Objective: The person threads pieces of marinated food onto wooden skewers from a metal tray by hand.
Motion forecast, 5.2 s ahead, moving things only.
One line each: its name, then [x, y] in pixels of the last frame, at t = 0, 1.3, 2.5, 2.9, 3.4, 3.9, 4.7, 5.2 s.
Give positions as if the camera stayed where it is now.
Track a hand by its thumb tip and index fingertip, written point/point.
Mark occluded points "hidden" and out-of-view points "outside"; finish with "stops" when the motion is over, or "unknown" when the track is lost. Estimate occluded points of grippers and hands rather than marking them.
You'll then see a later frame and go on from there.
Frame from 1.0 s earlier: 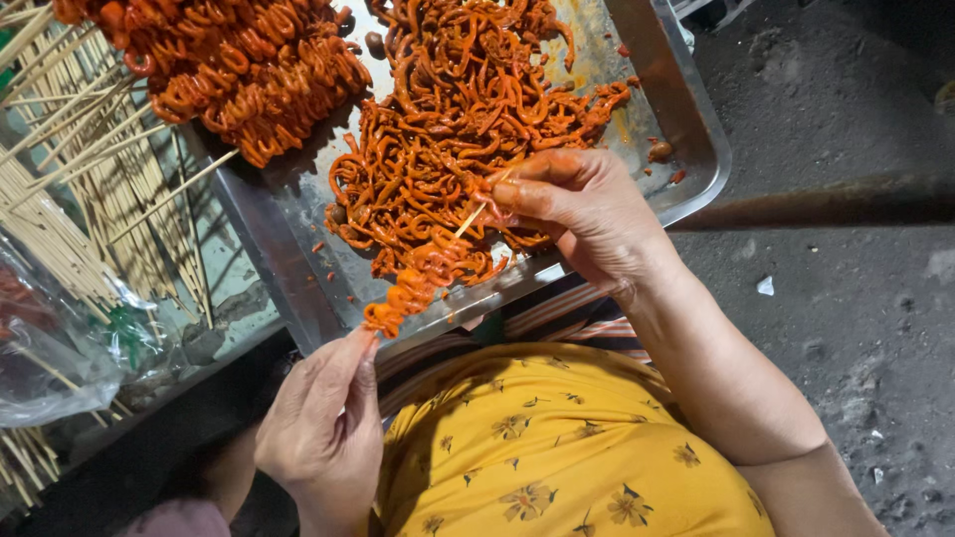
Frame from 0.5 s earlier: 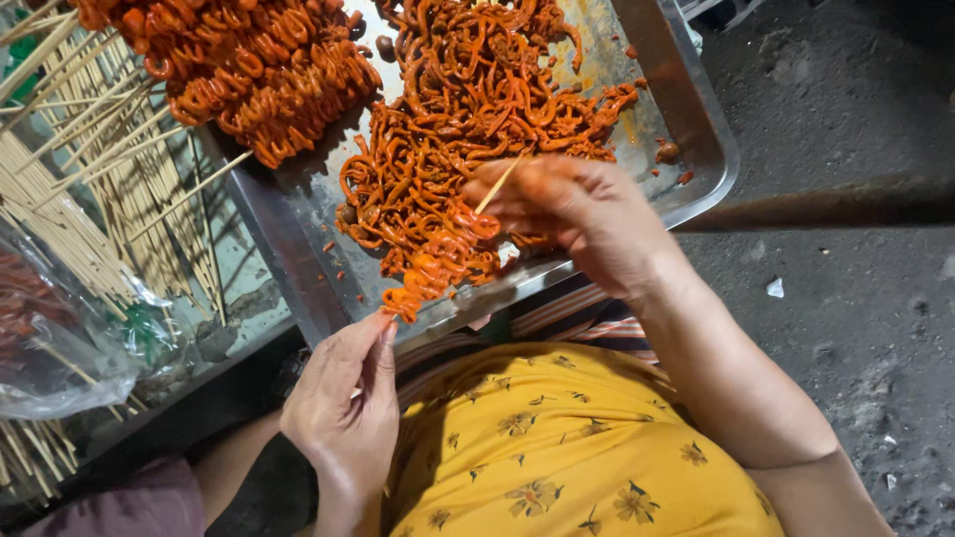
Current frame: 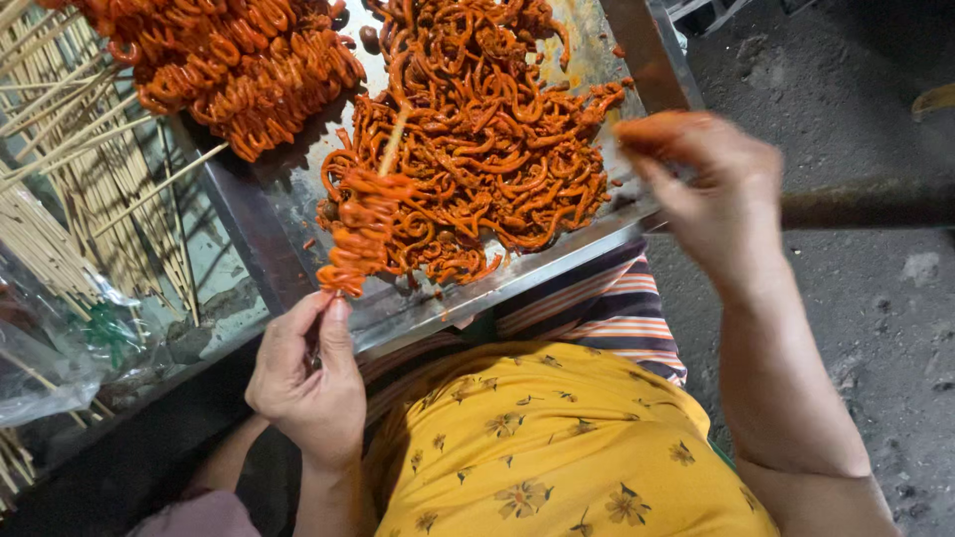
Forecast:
wooden skewer threaded with orange marinated intestine: [363, 231] [362, 232] [365, 240] [364, 239] [373, 239] [374, 239] [372, 243] [347, 268]
orange marinated intestine strand: hidden [581, 154] [563, 160] [579, 165] [593, 106] hidden hidden hidden
long orange marinated intestine strand: hidden hidden hidden hidden hidden [533, 175] [637, 93] [490, 202]
left hand: [336, 302]/[323, 296] [336, 306]/[318, 298] [336, 310]/[321, 302] [336, 309]/[321, 301] [344, 309]/[329, 304] [343, 309]/[328, 303] [338, 314]/[325, 305] [310, 351]/[298, 342]
right hand: [628, 152]/[626, 124] [612, 178]/[598, 144] [605, 164]/[594, 153] [662, 169]/[665, 143] [562, 199]/[546, 167] [539, 190]/[541, 171] [781, 68]/[726, 64] [497, 229]/[475, 209]

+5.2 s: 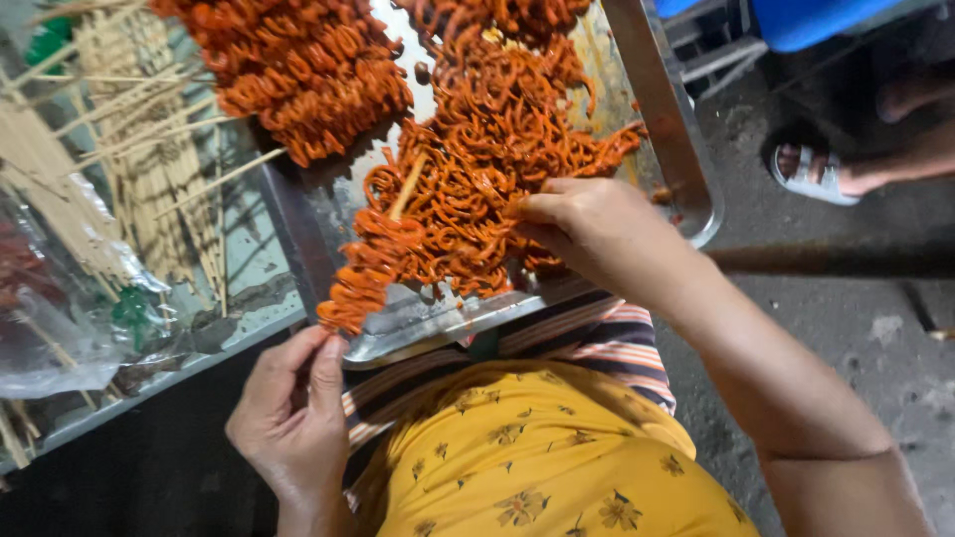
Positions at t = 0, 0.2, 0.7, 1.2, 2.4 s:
wooden skewer threaded with orange marinated intestine: [375, 263] [382, 266] [400, 270] [437, 288] [434, 284]
long orange marinated intestine strand: [518, 212] [517, 201] [553, 187] [532, 210] [520, 214]
left hand: [333, 340]/[322, 330] [336, 344]/[322, 337] [342, 348]/[329, 339] [376, 355]/[364, 343] [370, 350]/[361, 338]
right hand: [522, 237]/[503, 217] [560, 233]/[518, 200] [602, 202]/[585, 173] [553, 191]/[541, 164] [538, 193]/[519, 185]

